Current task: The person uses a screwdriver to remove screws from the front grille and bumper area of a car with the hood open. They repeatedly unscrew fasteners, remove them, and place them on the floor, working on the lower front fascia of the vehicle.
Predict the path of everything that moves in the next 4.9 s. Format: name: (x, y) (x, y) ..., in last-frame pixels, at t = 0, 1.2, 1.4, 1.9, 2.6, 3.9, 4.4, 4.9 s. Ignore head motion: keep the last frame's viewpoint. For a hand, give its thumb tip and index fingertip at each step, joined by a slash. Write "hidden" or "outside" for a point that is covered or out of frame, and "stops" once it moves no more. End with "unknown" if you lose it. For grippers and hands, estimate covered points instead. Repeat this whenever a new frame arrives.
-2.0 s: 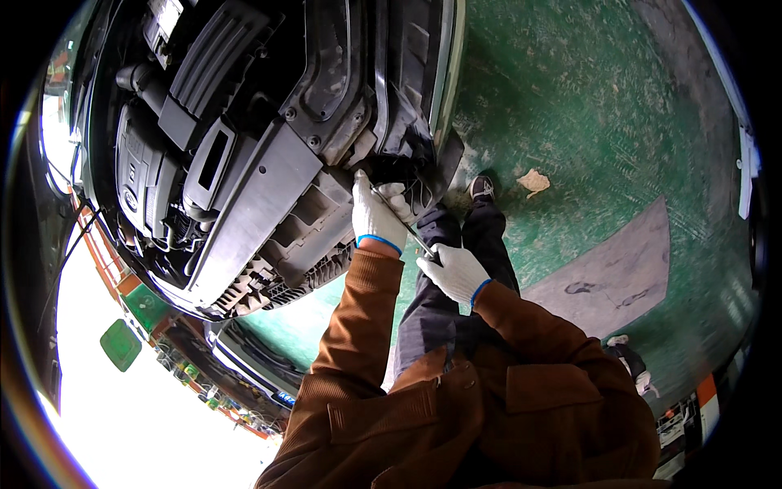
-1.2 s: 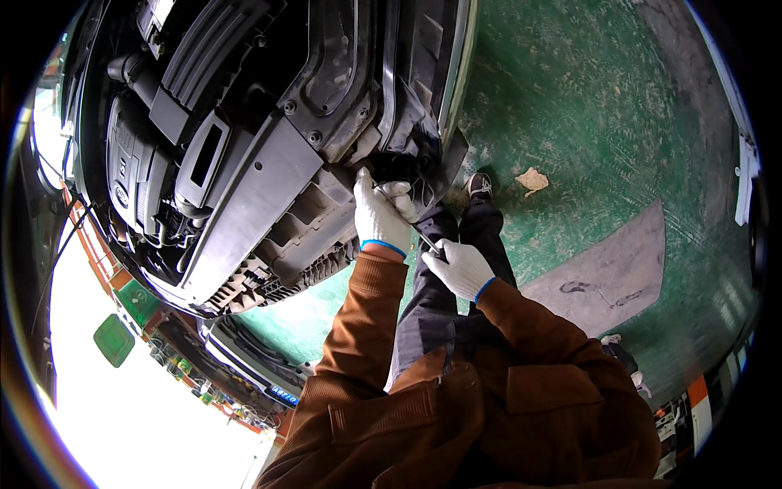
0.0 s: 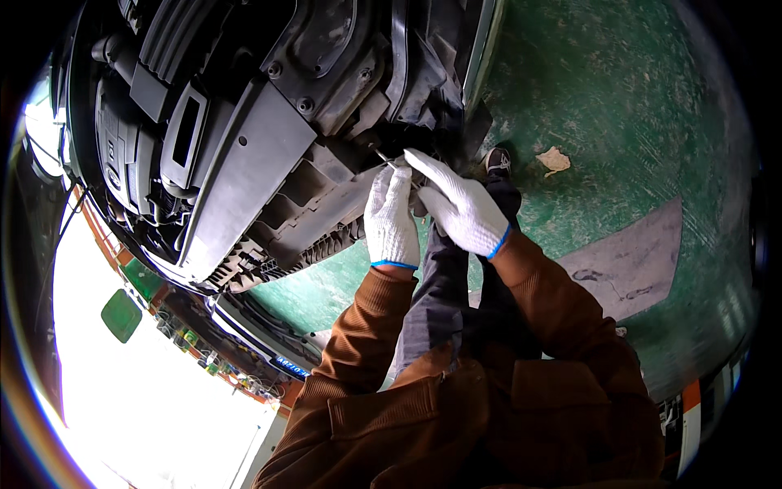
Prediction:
left hand: (399, 175)/(409, 164) (464, 259)/(470, 240) (464, 260)/(470, 239) (465, 258)/(468, 237) (468, 258)/(471, 238) (471, 258)/(475, 236) (473, 258)/(478, 236) (389, 214)/(378, 178)
right hand: (426, 196)/(413, 154) (388, 172)/(381, 142) (388, 171)/(382, 141) (391, 170)/(384, 141) stops

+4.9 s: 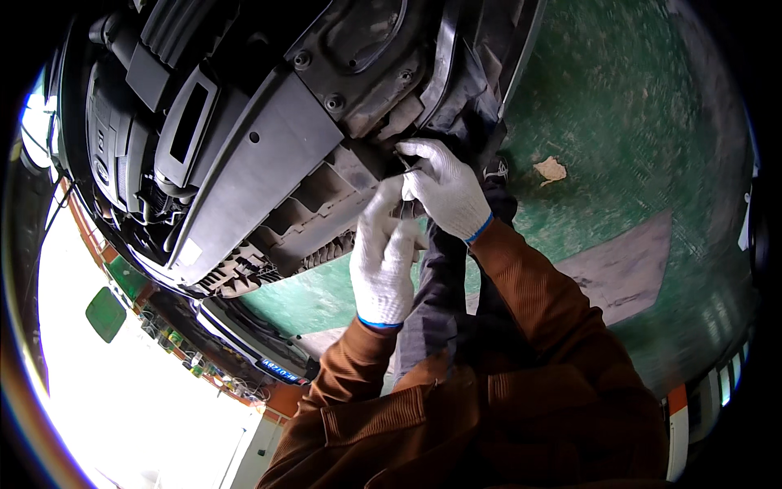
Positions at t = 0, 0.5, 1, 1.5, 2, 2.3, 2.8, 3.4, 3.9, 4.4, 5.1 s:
long screwdriver with black handle: (431, 202) (427, 199) (430, 198) (430, 198) (435, 203) (444, 211) (449, 220) (452, 216) (448, 217) (445, 220) (439, 221)
left hand: (410, 225)/(397, 187) (409, 183)/(415, 165) (406, 175)/(404, 154) (418, 196)/(397, 166) (461, 230)/(463, 221) (463, 224)/(460, 225) (438, 201)/(448, 193) (444, 189)/(449, 184) (440, 190)/(443, 185) (437, 186)/(439, 179) (405, 191)/(392, 173)
right hand: (412, 177)/(402, 149) (414, 183)/(399, 151) (409, 175)/(402, 145) (414, 172)/(408, 146) (414, 180)/(412, 148) (477, 251)/(473, 227) (493, 257)/(474, 258) (494, 259)/(471, 267) (483, 258)/(465, 261) (484, 259)/(463, 263) (479, 266)/(458, 250)

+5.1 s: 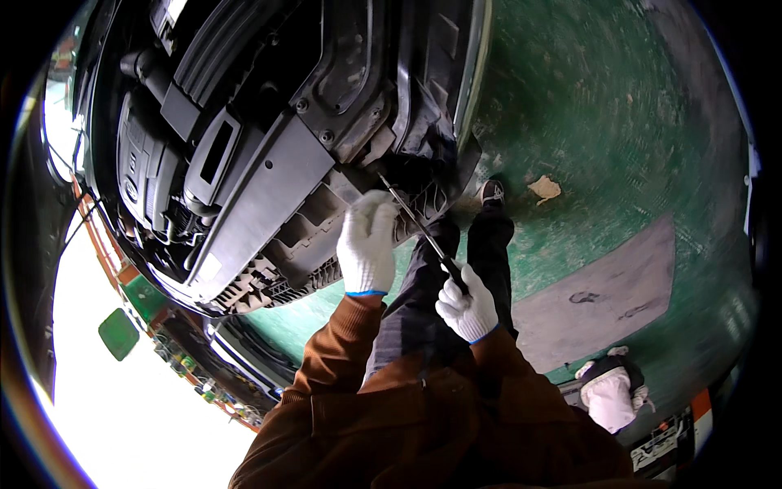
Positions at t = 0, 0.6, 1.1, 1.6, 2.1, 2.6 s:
long screwdriver with black handle: (426, 233) (408, 236) (411, 235) (415, 232) (422, 224) (427, 219)
left hand: (389, 204)/(380, 191) (349, 172)/(349, 160) (343, 180)/(346, 165) (343, 178)/(349, 164) (347, 175)/(349, 159) (360, 176)/(361, 168)
right hand: (464, 272)/(445, 259) (441, 272)/(430, 259) (446, 269)/(444, 250) (455, 262)/(439, 251) (467, 252)/(459, 241) (469, 244)/(462, 234)

